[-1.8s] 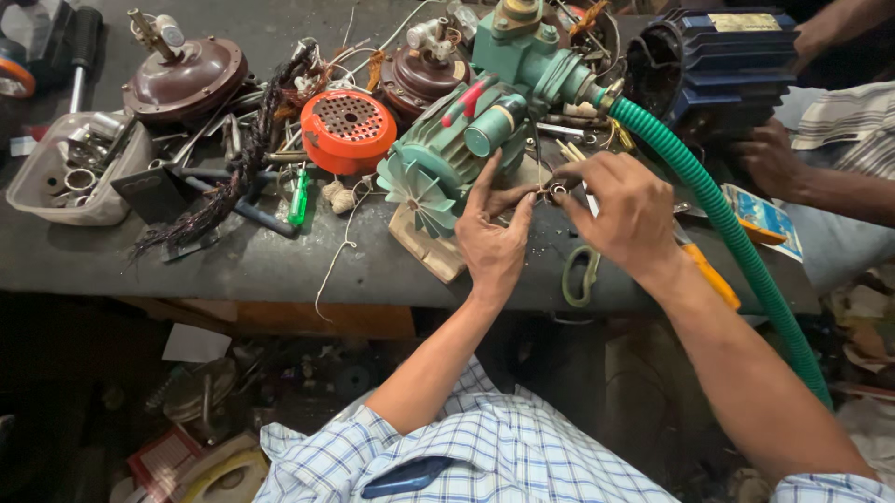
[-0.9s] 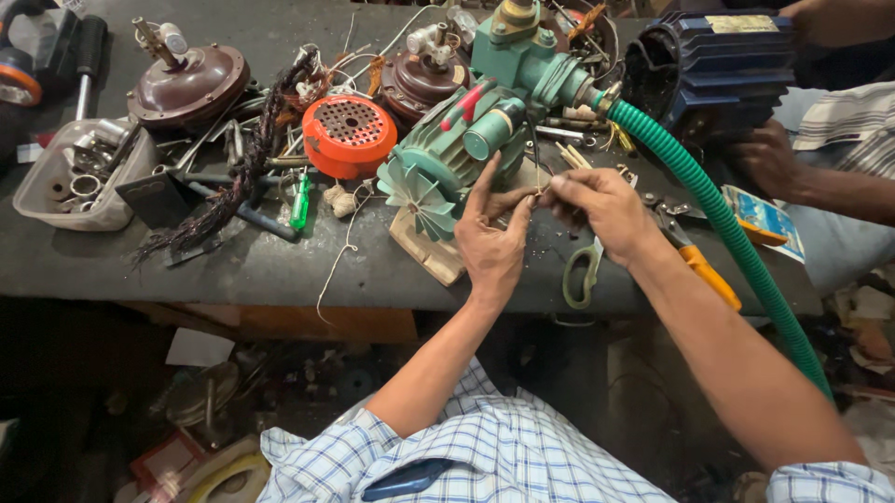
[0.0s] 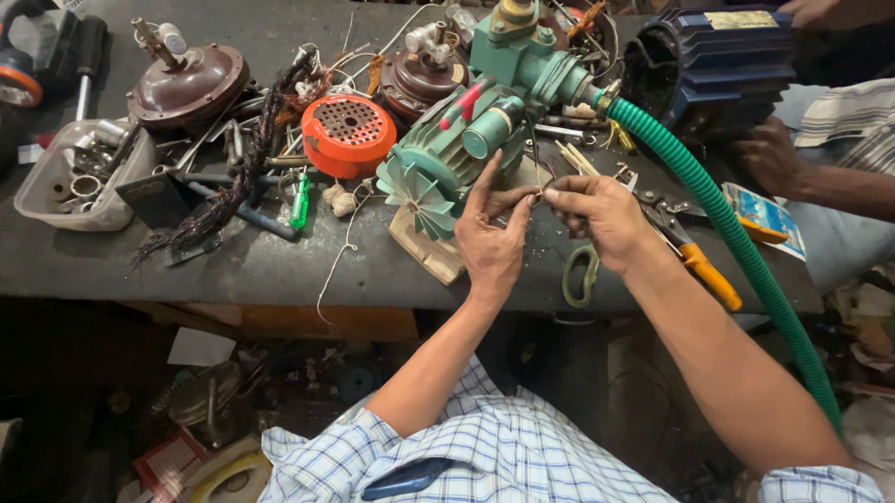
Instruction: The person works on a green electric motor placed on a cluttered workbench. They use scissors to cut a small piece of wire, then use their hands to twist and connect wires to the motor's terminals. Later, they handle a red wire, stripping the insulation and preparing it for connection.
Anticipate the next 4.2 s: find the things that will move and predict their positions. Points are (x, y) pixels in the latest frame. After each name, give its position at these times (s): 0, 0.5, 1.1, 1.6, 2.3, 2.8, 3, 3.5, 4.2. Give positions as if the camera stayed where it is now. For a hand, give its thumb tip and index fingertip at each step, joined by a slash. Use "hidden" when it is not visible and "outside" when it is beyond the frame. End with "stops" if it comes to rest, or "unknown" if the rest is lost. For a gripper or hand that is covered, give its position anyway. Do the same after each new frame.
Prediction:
right hand: (551, 193)/(547, 199) (545, 202)/(554, 186) (563, 194)/(565, 180) (546, 196)/(555, 189) (543, 200)/(549, 188) (559, 188)/(558, 183) (548, 194)/(560, 186) (545, 195)/(552, 188) (552, 198)/(540, 189)

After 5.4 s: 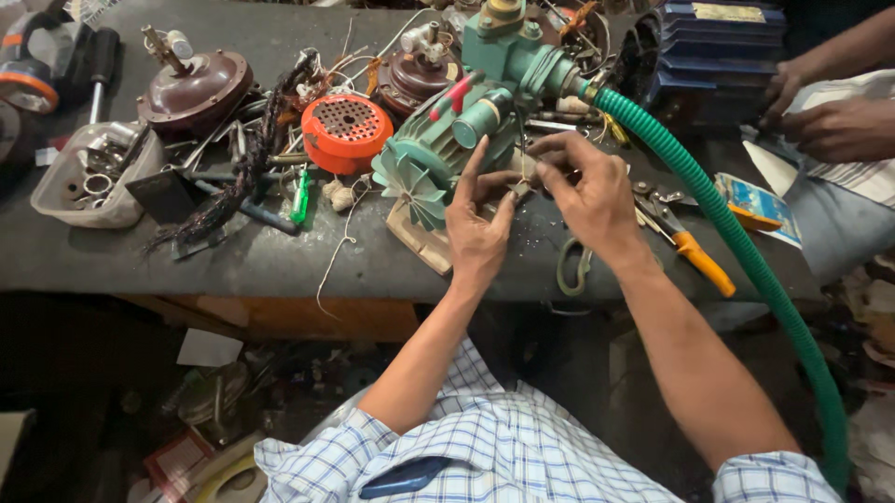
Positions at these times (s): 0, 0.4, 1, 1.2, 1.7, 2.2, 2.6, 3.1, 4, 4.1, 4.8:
green-handled scissors: (578, 257) (578, 257) (578, 257) (578, 257) (603, 219) (611, 220) (578, 247) (550, 239) (530, 249) (531, 248) (589, 239)
thin motor lead wires: (522, 182) (523, 190) (522, 216) (517, 215) (507, 210) (496, 204) (503, 205) (502, 201) (502, 202) (500, 201) (503, 208)
left hand: (513, 196)/(481, 136) (516, 199)/(485, 141) (514, 225)/(503, 178) (513, 221)/(502, 179) (509, 225)/(494, 176) (486, 210)/(442, 164) (495, 205)/(436, 158) (497, 211)/(434, 163) (500, 221)/(445, 171) (501, 220)/(449, 172) (505, 225)/(466, 173)
right hand: (543, 168)/(537, 150) (530, 210)/(536, 191) (525, 222)/(539, 207) (546, 220)/(548, 204) (609, 246)/(599, 218) (629, 240)/(621, 181) (576, 233)/(558, 206) (520, 219)/(510, 194) (516, 230)/(514, 207) (521, 231)/(519, 210) (587, 257)/(568, 205)

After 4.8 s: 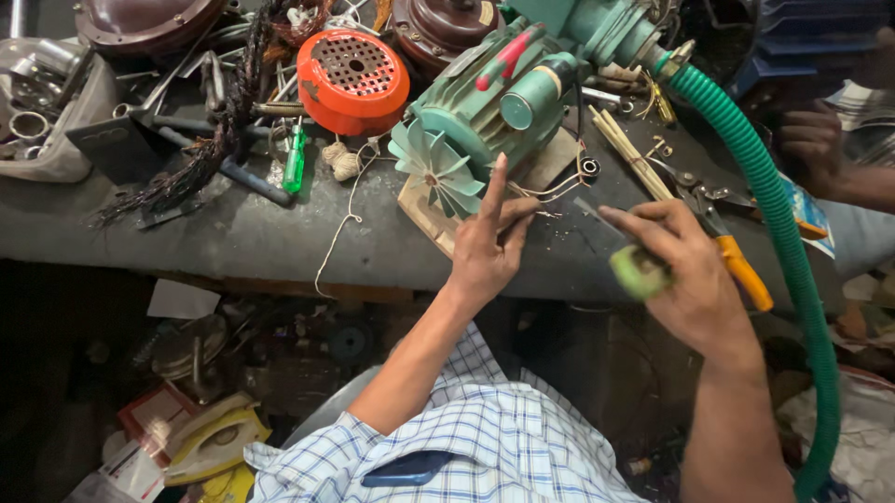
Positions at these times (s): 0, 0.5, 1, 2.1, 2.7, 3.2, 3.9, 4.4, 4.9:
green-handled scissors: (629, 249) (577, 213) (629, 237) (584, 209) (675, 250) (578, 257) (599, 274) (581, 250) (623, 279)
thin motor lead wires: (531, 200) (533, 201) (536, 199) (537, 197) (543, 195) (549, 197) stops
right hand: (624, 269)/(612, 209) (550, 223)/(602, 174) (581, 251)/(624, 194) (537, 225)/(608, 163) (657, 261)/(690, 207) (570, 252)/(573, 221) (595, 236)/(605, 209) (568, 236)/(572, 209) (614, 278)/(622, 235)

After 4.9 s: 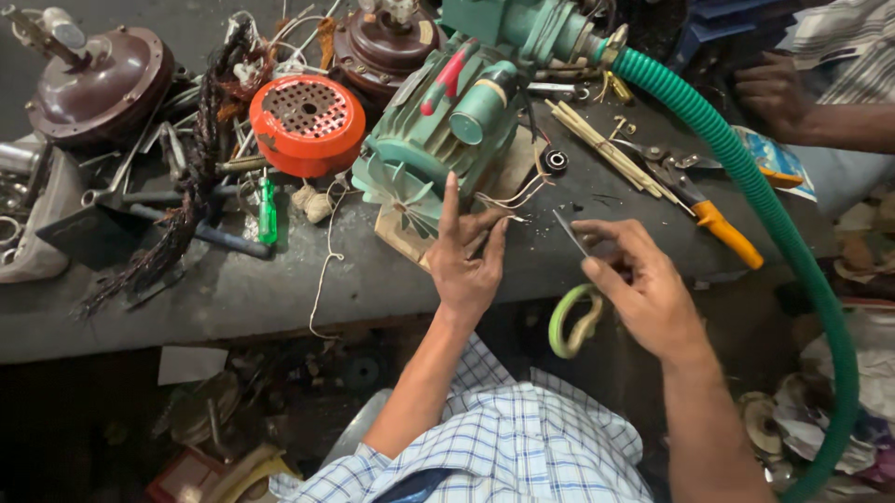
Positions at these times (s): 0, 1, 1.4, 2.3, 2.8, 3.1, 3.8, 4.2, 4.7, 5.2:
green-handled scissors: (589, 272) (545, 225) (588, 219) (672, 271) (657, 239) (625, 229) (572, 232) (565, 224) (562, 222) (607, 217)
left hand: (502, 222)/(445, 175) (496, 224)/(436, 177) (499, 223)/(442, 178) (520, 228)/(492, 181) (518, 229)/(490, 174) (517, 229)/(490, 176) (514, 228)/(485, 170) (512, 229)/(481, 169) (508, 222)/(460, 166) (501, 217)/(457, 167)
right hand: (582, 272)/(580, 229) (514, 238)/(565, 183) (548, 240)/(608, 174) (627, 272)/(728, 214) (608, 241)/(702, 174) (581, 236)/(651, 168) (545, 247)/(595, 194) (537, 236)/(586, 186) (532, 236)/(578, 177) (566, 230)/(626, 181)

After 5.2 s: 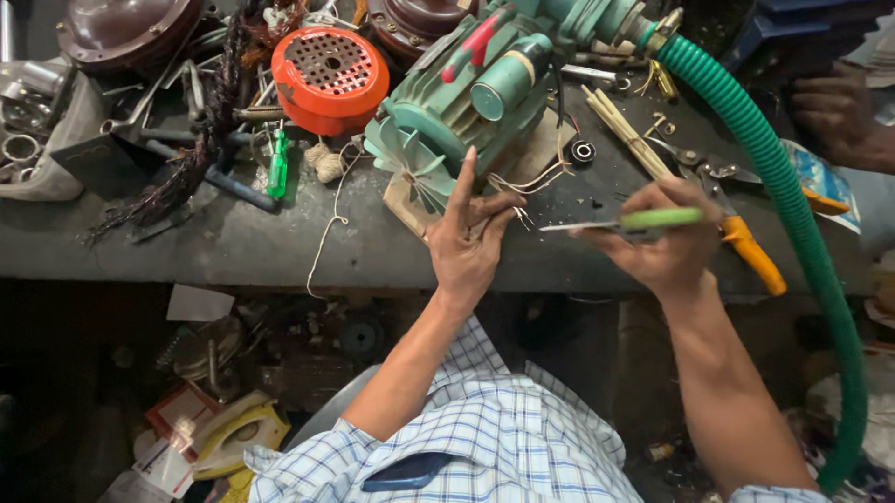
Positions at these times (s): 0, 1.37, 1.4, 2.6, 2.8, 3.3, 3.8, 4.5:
green-handled scissors: (622, 224) (601, 262) (611, 279) (543, 269) (545, 269) (540, 269) (605, 299) (630, 278)
left hand: (509, 209)/(467, 150) (507, 214)/(472, 155) (506, 213)/(472, 154) (515, 228)/(477, 163) (511, 224)/(458, 161) stops
right hand: (577, 232)/(647, 187) (570, 270)/(612, 218) (583, 280)/(622, 231) (547, 253)/(544, 221) (546, 253)/(543, 221) (535, 257)/(536, 220) (622, 253)/(627, 216) (648, 229)/(654, 196)

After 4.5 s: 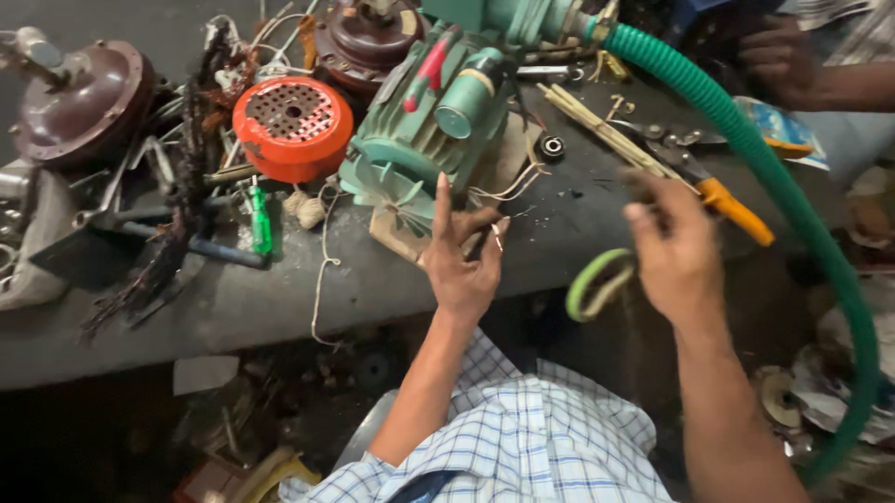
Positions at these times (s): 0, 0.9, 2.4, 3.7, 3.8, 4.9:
green-handled scissors: (626, 257) (612, 215) stops
left hand: (500, 222)/(436, 176) (502, 221)/(462, 174) (501, 220)/(458, 172) (504, 219)/(465, 172) stops
right hand: (634, 207)/(633, 175) (525, 221)/(528, 210) (518, 224)/(532, 216) (531, 227)/(544, 211) (531, 227)/(545, 213) (520, 212)/(537, 192)

